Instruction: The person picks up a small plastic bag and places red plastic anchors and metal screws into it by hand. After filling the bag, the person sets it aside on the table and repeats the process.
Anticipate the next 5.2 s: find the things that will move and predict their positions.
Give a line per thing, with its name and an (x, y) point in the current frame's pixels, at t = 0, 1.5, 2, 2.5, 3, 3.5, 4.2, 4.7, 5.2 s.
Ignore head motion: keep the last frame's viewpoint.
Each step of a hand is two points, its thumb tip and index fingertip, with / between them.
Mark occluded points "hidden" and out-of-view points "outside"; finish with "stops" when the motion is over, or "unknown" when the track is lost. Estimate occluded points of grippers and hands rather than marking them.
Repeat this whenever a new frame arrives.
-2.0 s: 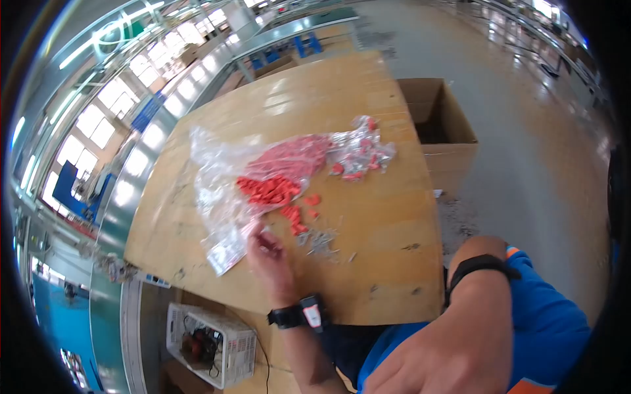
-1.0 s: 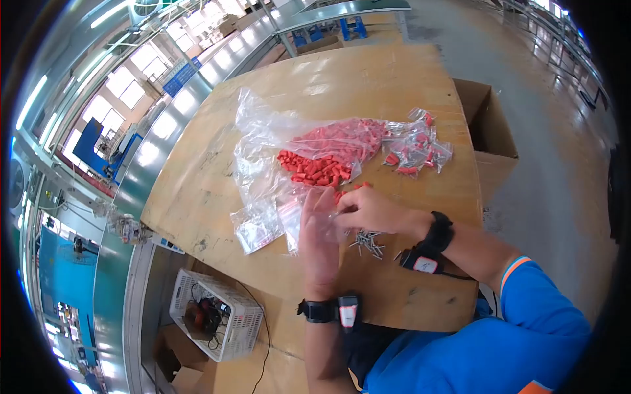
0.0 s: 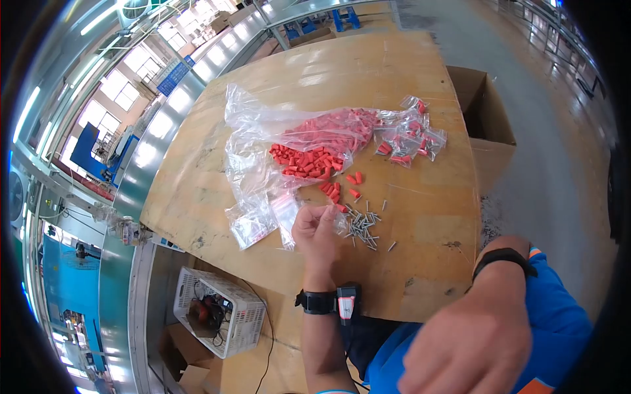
small clear zip bag: (338, 223) (342, 207) (335, 205) (348, 207) (355, 209) (349, 207) (348, 206) (354, 205) (348, 203)
left hand: (332, 207)/(330, 213) (325, 201)/(331, 208) (332, 199)/(334, 216) (343, 201)/(343, 209) (356, 203)/(351, 213) (346, 205)/(342, 204) (347, 205)/(342, 205) (348, 205)/(345, 200) (340, 198)/(336, 193)

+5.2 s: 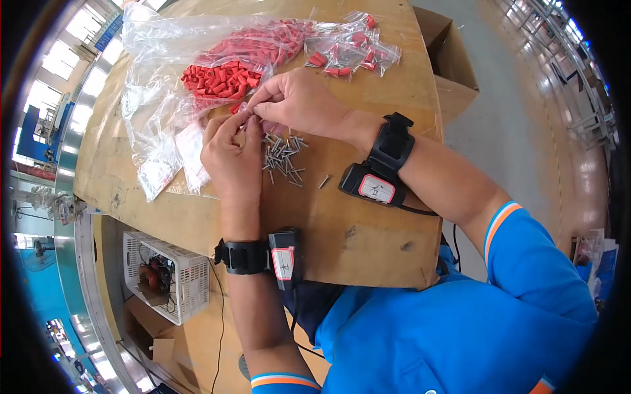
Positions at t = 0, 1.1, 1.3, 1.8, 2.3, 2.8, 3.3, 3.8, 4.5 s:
small clear zip bag: (262, 125) (258, 142) (264, 135) (259, 131) (254, 126) (266, 122) (257, 118) (254, 119) (272, 125)
left hand: (251, 119)/(245, 113) (258, 133)/(249, 139) (263, 129)/(255, 127) (256, 130)/(251, 130) (247, 130)/(241, 129) (267, 128)/(258, 109) (256, 119)/(249, 117) (253, 123)/(245, 125) (255, 131)/(257, 119)
right hand: (256, 109)/(253, 110) (248, 122)/(256, 124) (261, 122)/(260, 118) (260, 124)/(257, 117) (261, 121)/(264, 117) (263, 101)/(271, 107) (264, 105)/(274, 109) (266, 119)/(273, 108) (269, 107)/(277, 110)

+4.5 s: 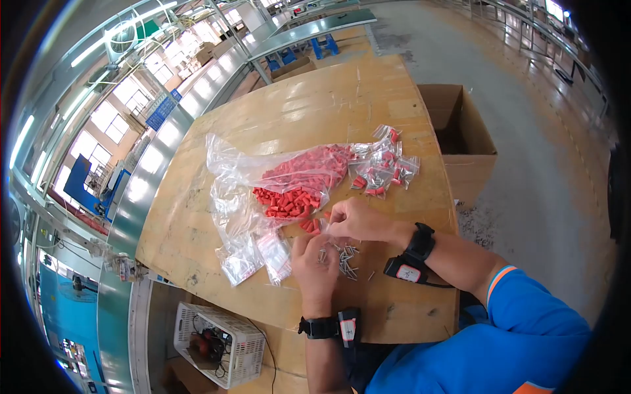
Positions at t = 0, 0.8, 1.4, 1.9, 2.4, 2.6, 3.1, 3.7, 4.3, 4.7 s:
small clear zip bag: (333, 241) (351, 264) (315, 242) (337, 249) (339, 253) (338, 253) (339, 255) (334, 252) (314, 243) (316, 243)
red plastic anchors: hidden hidden hidden (335, 221) (324, 238) (314, 236) hidden hidden (315, 246) (318, 246)
left hand: (322, 245)/(323, 238) (323, 251)/(327, 255) (300, 243)/(305, 251) (333, 249)/(327, 250) (335, 249)/(327, 248) (332, 248)/(326, 245) (329, 246)/(327, 244) (323, 246)/(322, 244) (302, 244)/(305, 247) (300, 242)/(303, 248)
right hand: (331, 230)/(335, 230) (329, 245)/(341, 245) (336, 224)/(328, 222) (341, 222)/(336, 215) (328, 242)/(322, 237) (325, 238)/(320, 234) (342, 239)/(338, 237) (338, 221)/(329, 226) (366, 244)/(362, 238) (371, 244)/(370, 235)

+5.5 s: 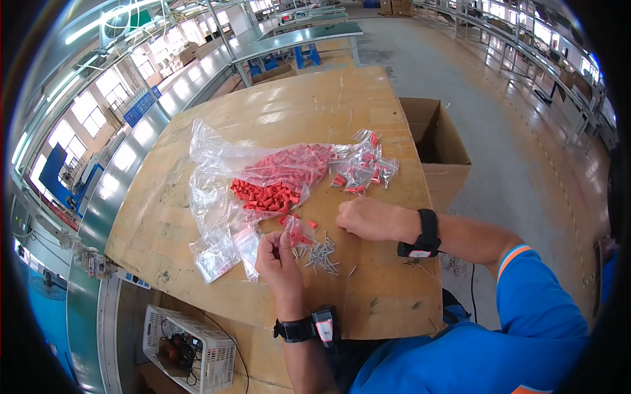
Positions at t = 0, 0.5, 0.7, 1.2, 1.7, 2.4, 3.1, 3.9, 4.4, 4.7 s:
small clear zip bag: (298, 233) (296, 234) (295, 234) (296, 232) (303, 229) (313, 241) (312, 237) (308, 228) stops
small metal screws: (343, 229) hidden hidden hidden hidden (299, 224) (299, 214) hidden hidden hidden
left hand: (282, 233)/(286, 240) (282, 234)/(284, 240) (282, 234)/(284, 239) (283, 233)/(285, 239) (293, 236)/(292, 236) (302, 236)/(302, 231) (300, 237)/(300, 232) (292, 233)/(292, 230) stops
right hand: (348, 227)/(353, 225) (342, 226)/(345, 221) (326, 230)/(329, 226) (335, 230)/(336, 227) (350, 238)/(349, 232) (306, 228)/(305, 223) (313, 217)/(308, 212) stops

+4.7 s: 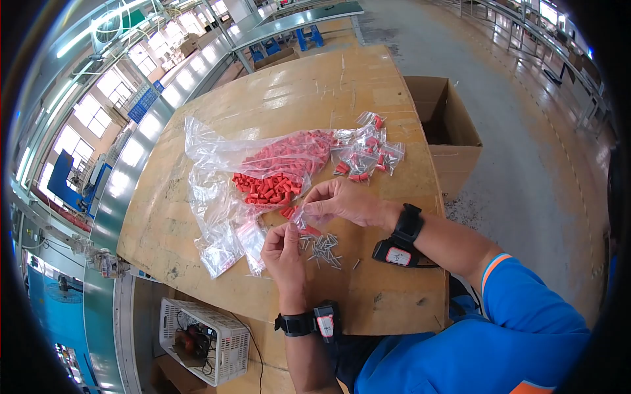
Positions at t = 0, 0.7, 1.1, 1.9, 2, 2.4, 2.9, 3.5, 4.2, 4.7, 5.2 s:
small clear zip bag: (308, 223) (308, 225) (308, 229) (304, 226) (304, 225) (310, 231) (314, 226) (320, 237) (347, 150) hidden hidden
red plastic anchors: (311, 230) (310, 233) (309, 235) (308, 234) (308, 233) (309, 237) (312, 233) (319, 242) hidden hidden hidden
left hand: (289, 225)/(296, 227) (295, 227)/(296, 227) (298, 226)/(297, 225) (289, 227)/(291, 226) (288, 226)/(290, 224) (297, 226)/(299, 227) (293, 226)/(294, 227) (302, 227)/(303, 228) (224, 266)/(222, 257) (221, 279)/(212, 272) (231, 278)/(221, 269)
right hand: (307, 209)/(304, 209) (306, 211)/(303, 214) (302, 217)/(301, 218) (304, 209)/(303, 213) (306, 209)/(305, 212) (303, 221)/(300, 222) (307, 208)/(306, 211) (307, 221)/(308, 223) (348, 128)/(348, 118) (259, 259)/(244, 245) (272, 243)/(268, 238)

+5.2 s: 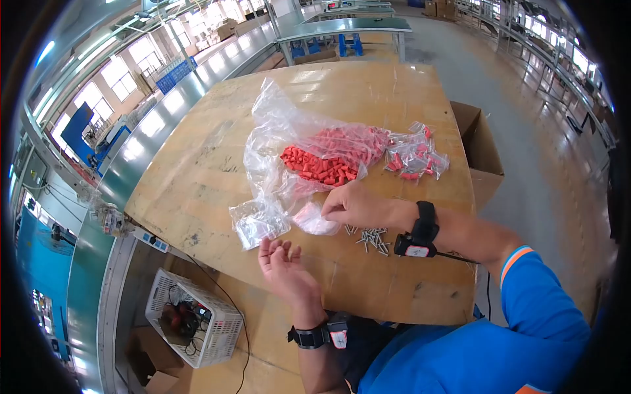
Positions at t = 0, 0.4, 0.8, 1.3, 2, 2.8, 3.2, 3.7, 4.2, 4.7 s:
pinkish stack of zip bags: (315, 219) (316, 210) (317, 237) (325, 245) (326, 232) stops
clear plastic packet of bags: (259, 223) (259, 223) (259, 223) (256, 222) (338, 216) (365, 213) (370, 218) stops
left hand: (278, 249)/(264, 238) (294, 246)/(272, 229) (286, 256)/(276, 235) (260, 234)/(238, 228) (332, 226)/(323, 212) (358, 216)/(351, 207) (361, 219)/(357, 210) (360, 222)/(358, 213) (360, 222)/(354, 215) (377, 218)/(372, 209)
right hand: (331, 218)/(326, 213) (328, 199)/(326, 196) (333, 229)/(324, 226) (304, 241)/(294, 237) (366, 207)/(363, 199) (397, 195)/(391, 185) (393, 209)/(392, 209) (400, 206)/(395, 205) (394, 219)/(396, 213) (395, 217)/(392, 201)

